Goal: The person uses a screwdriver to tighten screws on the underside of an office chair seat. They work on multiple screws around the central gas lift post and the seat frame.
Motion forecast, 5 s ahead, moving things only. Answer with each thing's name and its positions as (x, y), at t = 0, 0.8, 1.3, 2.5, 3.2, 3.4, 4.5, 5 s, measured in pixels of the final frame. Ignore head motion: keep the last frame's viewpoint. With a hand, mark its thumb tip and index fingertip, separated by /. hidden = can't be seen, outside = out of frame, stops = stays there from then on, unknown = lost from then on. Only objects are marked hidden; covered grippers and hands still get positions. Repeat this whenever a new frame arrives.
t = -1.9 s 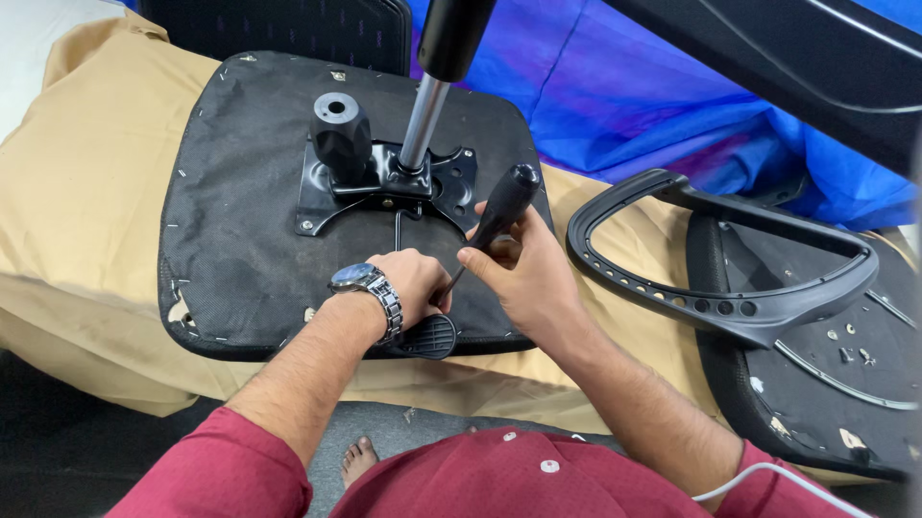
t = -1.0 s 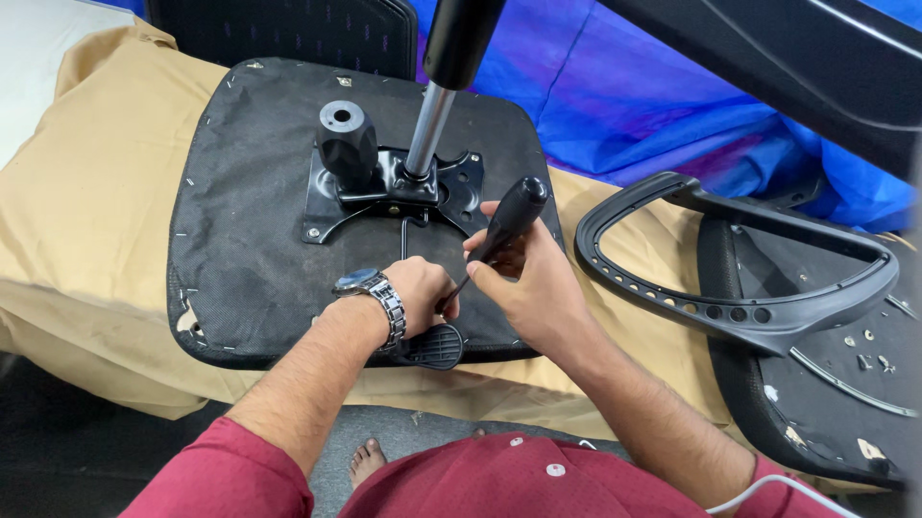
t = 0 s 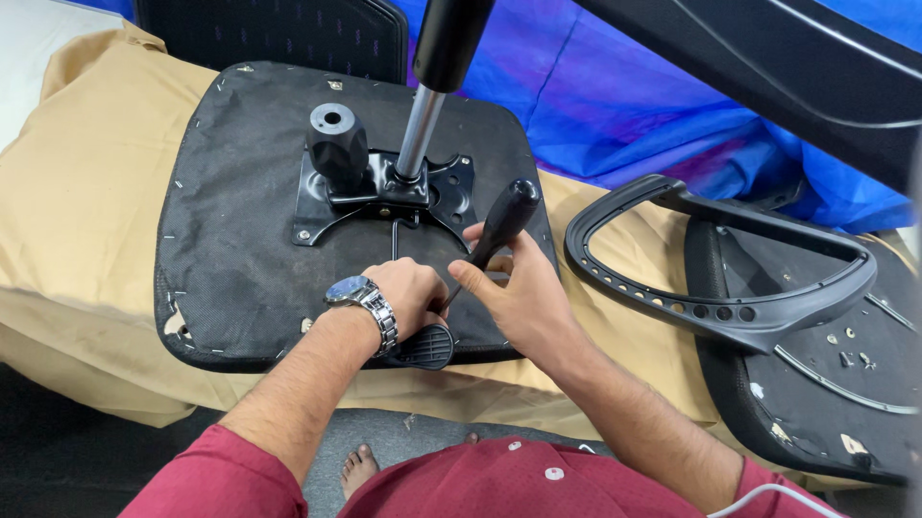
black-handled screwdriver: (496, 235) (482, 250) (521, 262) (483, 283) (510, 287) (507, 286) (547, 305) (680, 331)
small metal screw: hidden hidden hidden (457, 274) (460, 282) (458, 283) (500, 295) (627, 318)
left hand: (440, 323)/(435, 317) (430, 316)/(438, 315) (426, 316)/(433, 313) (456, 286)/(450, 275) (458, 289)/(453, 280) (460, 289)/(457, 282) (498, 295)/(496, 283) (645, 320)/(642, 309)
right hand: (460, 272)/(478, 239) (461, 284)/(466, 242) (501, 282)/(506, 244) (460, 304)/(467, 288) (478, 290)/(475, 282) (474, 293)/(471, 286) (511, 303)/(501, 292) (642, 330)/(642, 322)

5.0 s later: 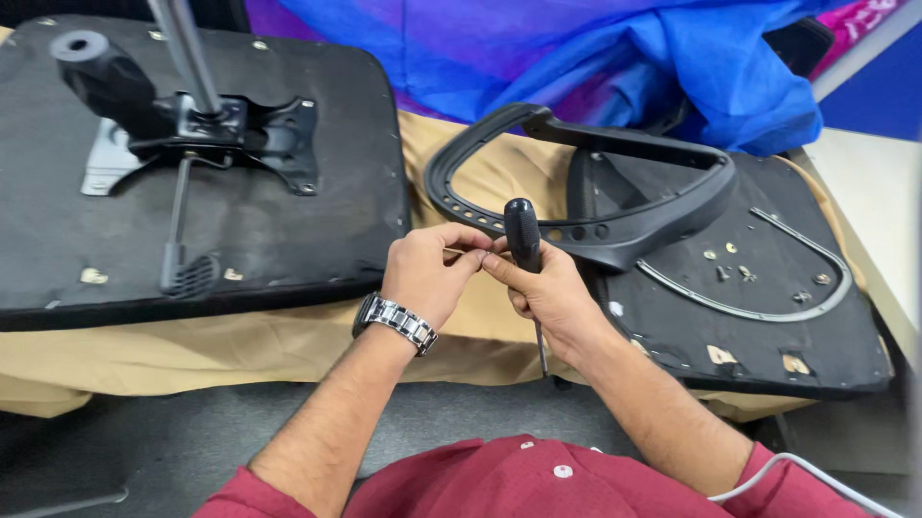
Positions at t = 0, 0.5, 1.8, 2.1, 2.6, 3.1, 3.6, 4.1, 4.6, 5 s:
black-handled screwdriver: (527, 256) (702, 273) (605, 261) (503, 258) (325, 220) (179, 203) (172, 208) (172, 209) (146, 219) (119, 216)
small metal screw: (486, 252) hidden (688, 260) stops
small metal screw: (94, 276) (94, 276) (94, 276) (94, 276) (94, 276) (94, 276) (104, 313) (101, 311) hidden hidden
left hand: (484, 249)/(484, 238) (643, 290)/(637, 269) (557, 295)/(554, 281) (452, 313)/(450, 295) (242, 334)/(240, 311) (109, 316)/(109, 302) (128, 304)/(130, 288) (126, 305)/(131, 290) (137, 309)/(144, 293) (142, 307)/(134, 302)
right hand: (486, 260)/(493, 253) (667, 270)/(669, 270) (589, 245)/(569, 252) (491, 239)/(472, 264) (310, 196)/(305, 223) (141, 230)/(154, 192) (140, 240)/(153, 214) (137, 246)/(149, 217) (113, 261)/(126, 216) (85, 269)/(95, 223)

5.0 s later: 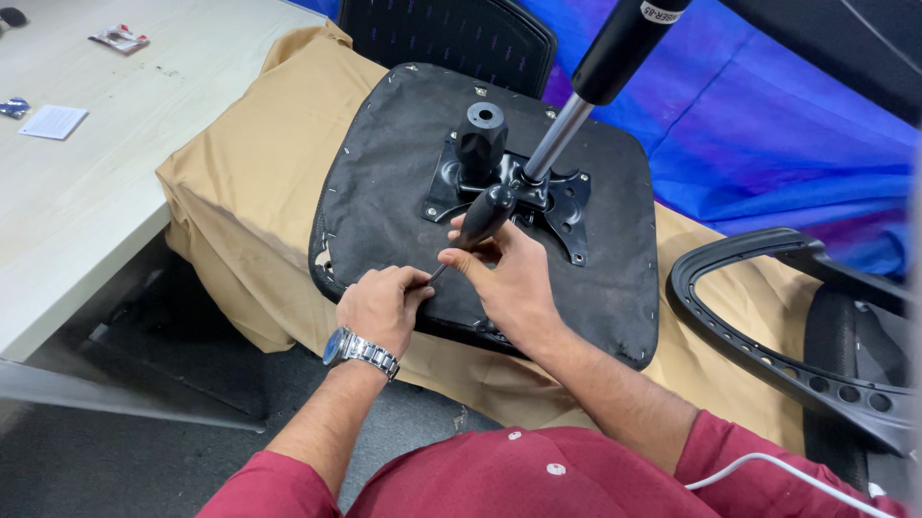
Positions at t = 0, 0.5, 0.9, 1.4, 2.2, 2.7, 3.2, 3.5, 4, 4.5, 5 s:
black-handled screwdriver: (477, 226) (458, 220) (463, 226) (463, 227) (459, 231) (453, 234) (448, 239) (454, 244) (460, 249) (451, 231) (443, 218)
left hand: (430, 289)/(425, 282) (436, 289)/(428, 276) (437, 291)/(426, 282) (432, 299)/(421, 290) (432, 296)/(421, 285) (428, 298)/(416, 290) (416, 306)/(405, 295) (409, 301)/(401, 292) (402, 304)/(394, 294) (411, 302)/(404, 292) (413, 300)/(406, 291)
right hand: (442, 256)/(457, 225) (439, 255)/(442, 218) (435, 259)/(444, 222) (435, 266)/(439, 222) (431, 267)/(437, 225) (428, 264)/(438, 213) (423, 269)/(432, 227) (418, 265)/(431, 238) (418, 268)/(440, 239) (417, 253)/(443, 217) (415, 241)/(439, 192)

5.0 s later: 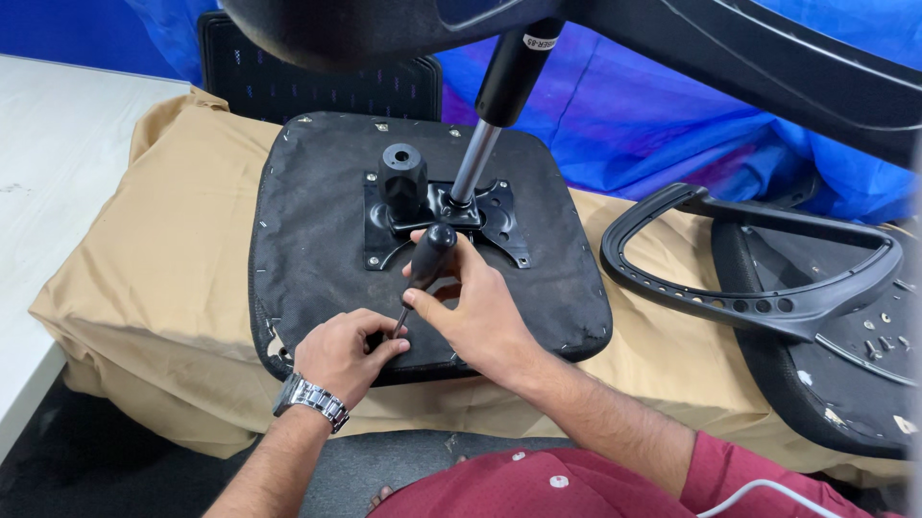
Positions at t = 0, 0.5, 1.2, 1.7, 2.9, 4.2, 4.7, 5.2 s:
black-handled screwdriver: (426, 263) (434, 266) (429, 262) (443, 267) (438, 269) (430, 263) (438, 262) (449, 262)
right hand: (407, 294)/(415, 238) (416, 299)/(417, 238) (411, 297)/(416, 245) (421, 298)/(424, 241) (413, 302)/(429, 238) (409, 299)/(418, 250) (415, 295)/(424, 231) (418, 291)/(441, 217)

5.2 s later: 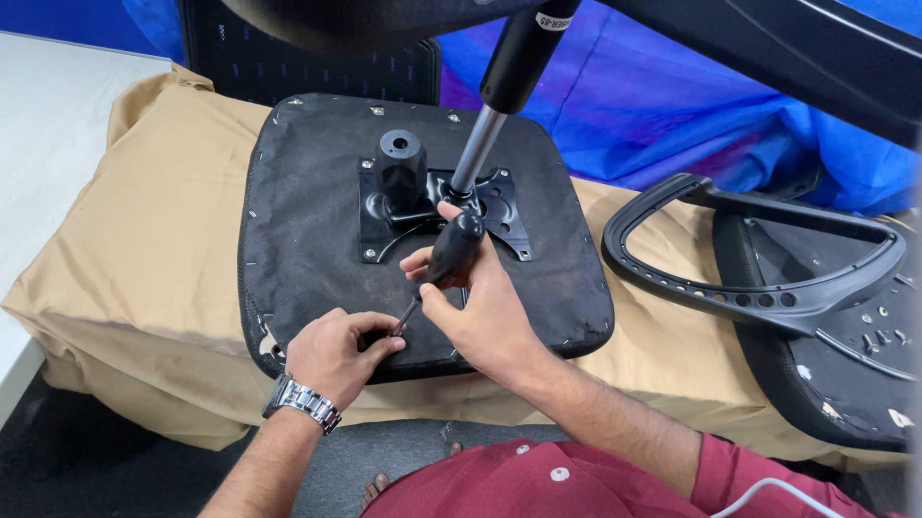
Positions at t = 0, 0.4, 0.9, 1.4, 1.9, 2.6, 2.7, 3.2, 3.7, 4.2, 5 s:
right hand: (415, 284)/(440, 208) (415, 287)/(423, 222) (425, 288)/(431, 228) (412, 290)/(424, 232) (408, 291)/(414, 245) (423, 280)/(430, 224) (420, 283)/(428, 225) (410, 298)/(419, 245) (411, 298)/(423, 252) (417, 286)/(430, 233) (414, 290)/(426, 242)

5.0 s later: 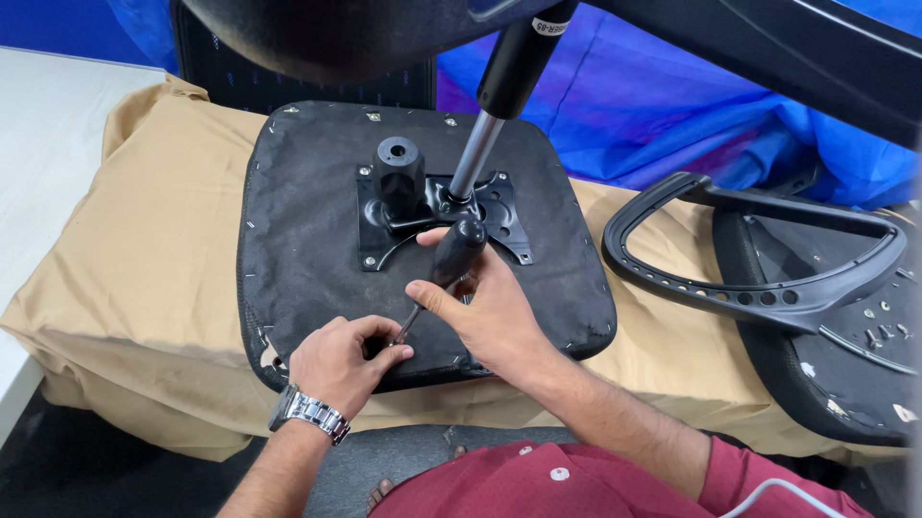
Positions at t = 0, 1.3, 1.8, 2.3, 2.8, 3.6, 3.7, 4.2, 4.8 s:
right hand: (415, 296)/(427, 248) (420, 294)/(436, 243) (418, 299)/(428, 245) (412, 303)/(423, 241) (415, 300)/(430, 241) (415, 304)/(427, 234) (412, 306)/(425, 240) (414, 307)/(422, 247) (430, 298)/(433, 228)

